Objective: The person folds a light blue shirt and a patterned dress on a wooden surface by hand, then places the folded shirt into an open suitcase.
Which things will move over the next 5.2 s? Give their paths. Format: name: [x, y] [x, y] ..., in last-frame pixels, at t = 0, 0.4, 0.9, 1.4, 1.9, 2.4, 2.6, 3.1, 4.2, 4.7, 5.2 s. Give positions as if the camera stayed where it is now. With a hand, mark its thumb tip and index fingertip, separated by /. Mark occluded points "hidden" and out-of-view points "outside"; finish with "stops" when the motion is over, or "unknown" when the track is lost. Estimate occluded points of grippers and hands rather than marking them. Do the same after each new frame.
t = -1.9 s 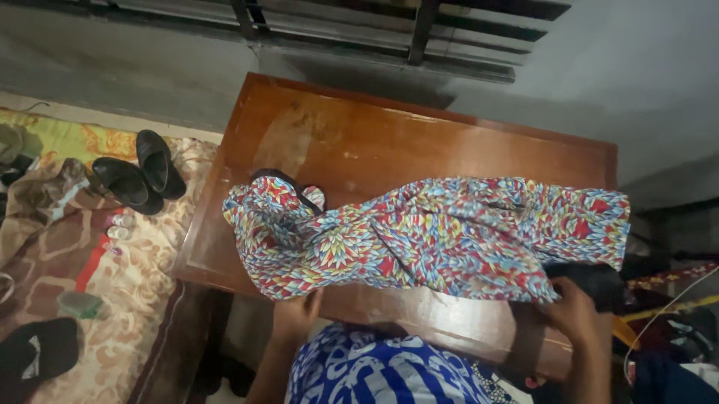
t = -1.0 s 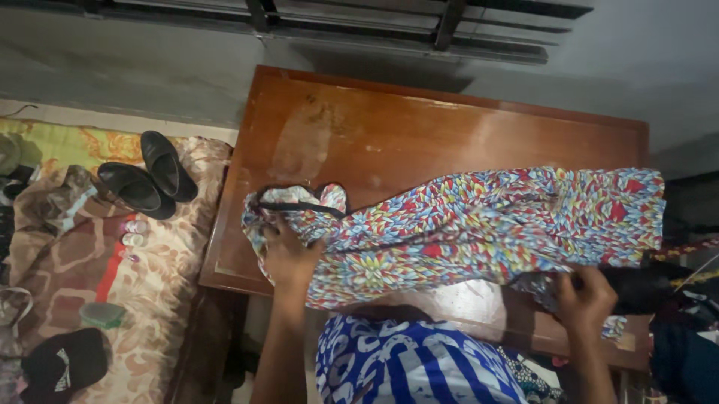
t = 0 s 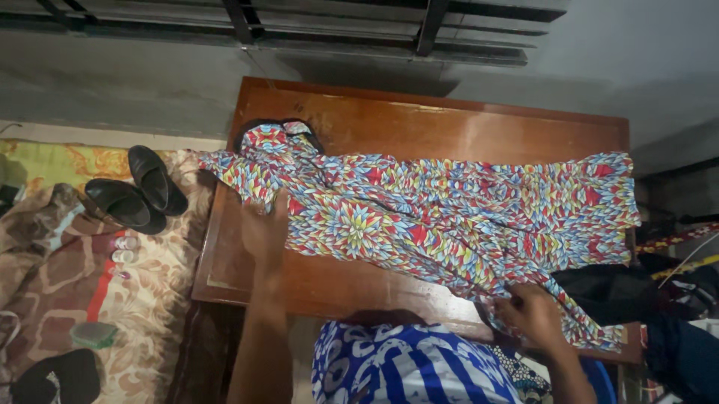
multicolored patterned dress: [427, 222] [434, 221] [424, 210] [423, 210] [423, 208] [422, 212] [424, 214] [426, 212] [426, 226] [423, 216] [436, 194]
left hand: [291, 196]/[267, 207] [293, 175]/[285, 177] [246, 267]/[255, 259] [275, 198]/[234, 189] [201, 273]/[211, 269] [222, 284]/[238, 274] [254, 261]/[249, 262] [245, 295]/[243, 295] [346, 231]/[320, 207] [348, 198]/[323, 167] [357, 176]/[331, 142]
right hand: [501, 301]/[510, 291] [496, 296]/[506, 282] [506, 276]/[516, 268] [509, 275]/[519, 267] [514, 278]/[522, 267] [511, 298]/[523, 291] [493, 280]/[515, 247] [485, 321]/[484, 292] [503, 237]/[528, 218] [503, 194]/[532, 163] [517, 168]/[547, 134]

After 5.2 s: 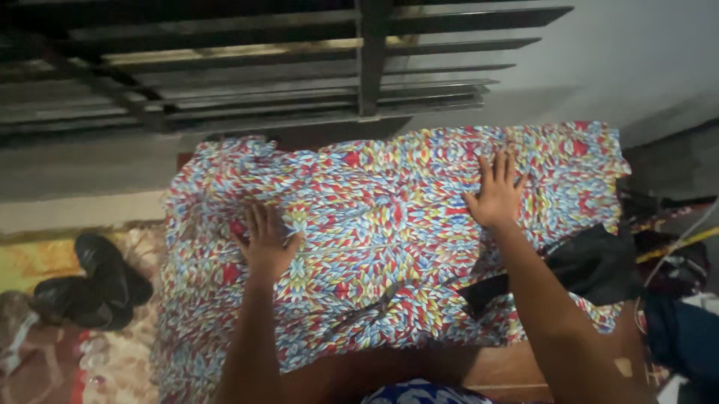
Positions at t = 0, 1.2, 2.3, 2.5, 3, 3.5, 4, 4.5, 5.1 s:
left hand: [303, 235]/[269, 205] [365, 336]/[369, 312] [411, 325]/[405, 278] [411, 326]/[406, 279] [397, 341]/[415, 320] [401, 379]/[407, 360] [413, 399]/[404, 388] [435, 351]/[416, 328] [413, 359]/[413, 348]
right hand: [464, 193]/[485, 156] [573, 317]/[582, 314] [536, 250]/[552, 234] [539, 298]/[549, 284] [583, 368]/[583, 365] [511, 269]/[521, 262] [538, 198]/[541, 214] [528, 170]/[530, 176] [698, 384]/[694, 392]

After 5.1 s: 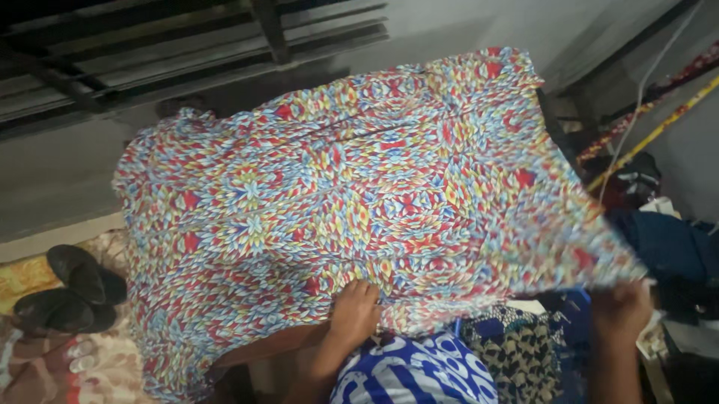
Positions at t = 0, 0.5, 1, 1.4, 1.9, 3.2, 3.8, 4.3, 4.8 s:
multicolored patterned dress: [337, 202] [339, 206] [340, 212] [345, 209] [351, 205] [354, 209] [349, 202] [332, 214] [339, 211]
left hand: [375, 307]/[373, 297] [373, 320]/[369, 311] [366, 326]/[368, 312] [362, 335]/[360, 312] [270, 300]/[233, 298] [254, 312]/[214, 301] [237, 301]/[207, 288] [291, 343]/[267, 312] [262, 330]/[263, 321]
right hand: [630, 272]/[627, 280] [536, 302]/[508, 311] [487, 292]/[463, 301] [491, 298]/[487, 298] [519, 259]/[532, 277] [390, 238]/[398, 200] [373, 235]/[381, 194] [387, 305]/[383, 277] [440, 281]/[441, 268]

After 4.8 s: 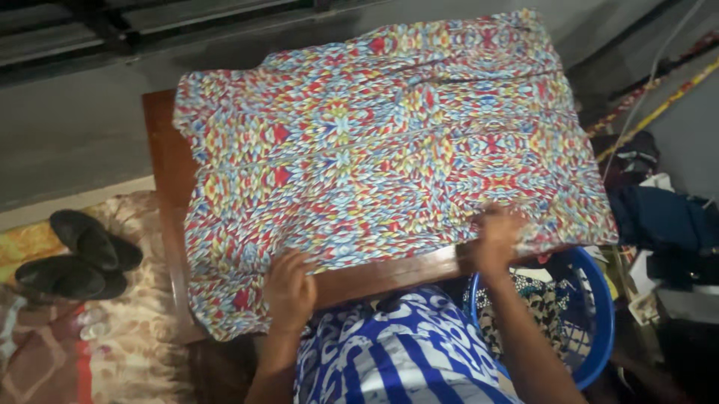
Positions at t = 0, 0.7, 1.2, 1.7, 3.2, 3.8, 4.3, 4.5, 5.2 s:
left hand: [310, 272]/[312, 263] [311, 290]/[306, 273] [295, 322]/[244, 315] [223, 348]/[250, 340] [191, 395]/[198, 376] [205, 259]/[196, 248] [191, 241]/[195, 232] [196, 221]/[203, 224] [326, 226]/[303, 208]
right hand: [477, 233]/[480, 219] [607, 216]/[629, 213] [591, 235]/[577, 232] [606, 225]/[556, 247] [587, 215]/[582, 210] [571, 147]/[554, 135] [557, 131]/[540, 129] [553, 132]/[531, 131] [567, 137]/[548, 149]

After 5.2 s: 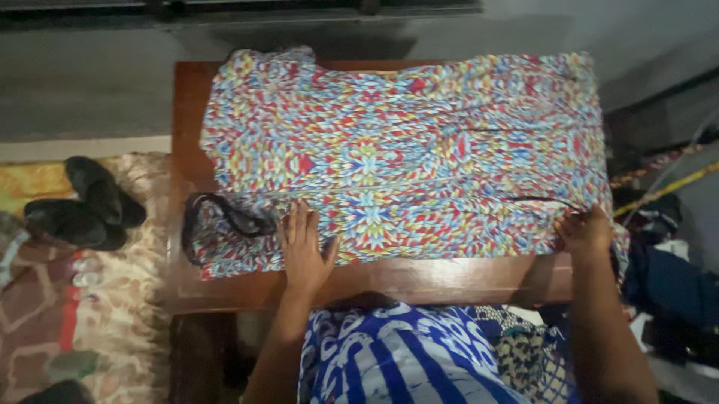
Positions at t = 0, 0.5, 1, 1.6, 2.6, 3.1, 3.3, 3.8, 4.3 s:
multicolored patterned dress: [404, 166] [397, 164] [399, 166] [384, 165] [385, 164] [386, 161] [387, 163] [391, 169] [397, 169]
left hand: [335, 237]/[316, 214] [323, 239]/[293, 209] [455, 264]/[455, 250] [472, 256]/[489, 228] [461, 268]/[473, 222] [466, 269]/[475, 223] [466, 269]/[477, 223] [467, 268]/[477, 220] [466, 265]/[477, 217]
right hand: [599, 196]/[575, 203] [614, 198]/[618, 202] [577, 227]/[584, 226] [627, 236]/[631, 229] [691, 221]/[698, 217] [645, 236]/[619, 239] [638, 249]/[592, 248] [631, 236]/[621, 236] [508, 218]/[526, 188]

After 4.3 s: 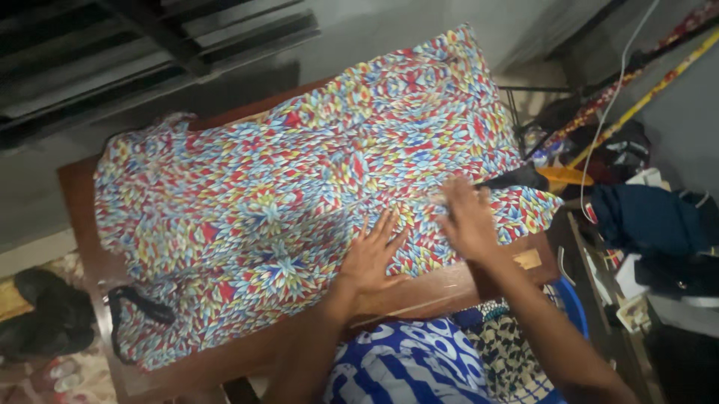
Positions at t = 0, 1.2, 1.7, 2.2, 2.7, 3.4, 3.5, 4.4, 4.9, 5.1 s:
multicolored patterned dress: [320, 200] [312, 214] [308, 209] [285, 219] [293, 229] [315, 245] [312, 247] [307, 259] [299, 259] [298, 262]
left hand: [409, 278]/[406, 227] [224, 239]/[184, 229] [211, 248]/[176, 244] [93, 178]/[69, 181] [114, 213]/[114, 212] [137, 312]/[134, 308] [135, 317]/[135, 314] [144, 342]/[142, 337] [123, 326]/[129, 324] [134, 312]/[109, 319]
right hand: [438, 218]/[447, 184] [335, 225]/[335, 196] [277, 225]/[270, 191] [227, 179]/[221, 147] [248, 170]/[251, 161] [269, 276]/[256, 251] [261, 280]/[251, 254] [209, 271]/[220, 253] [242, 322]/[227, 312] [242, 348]/[232, 336]

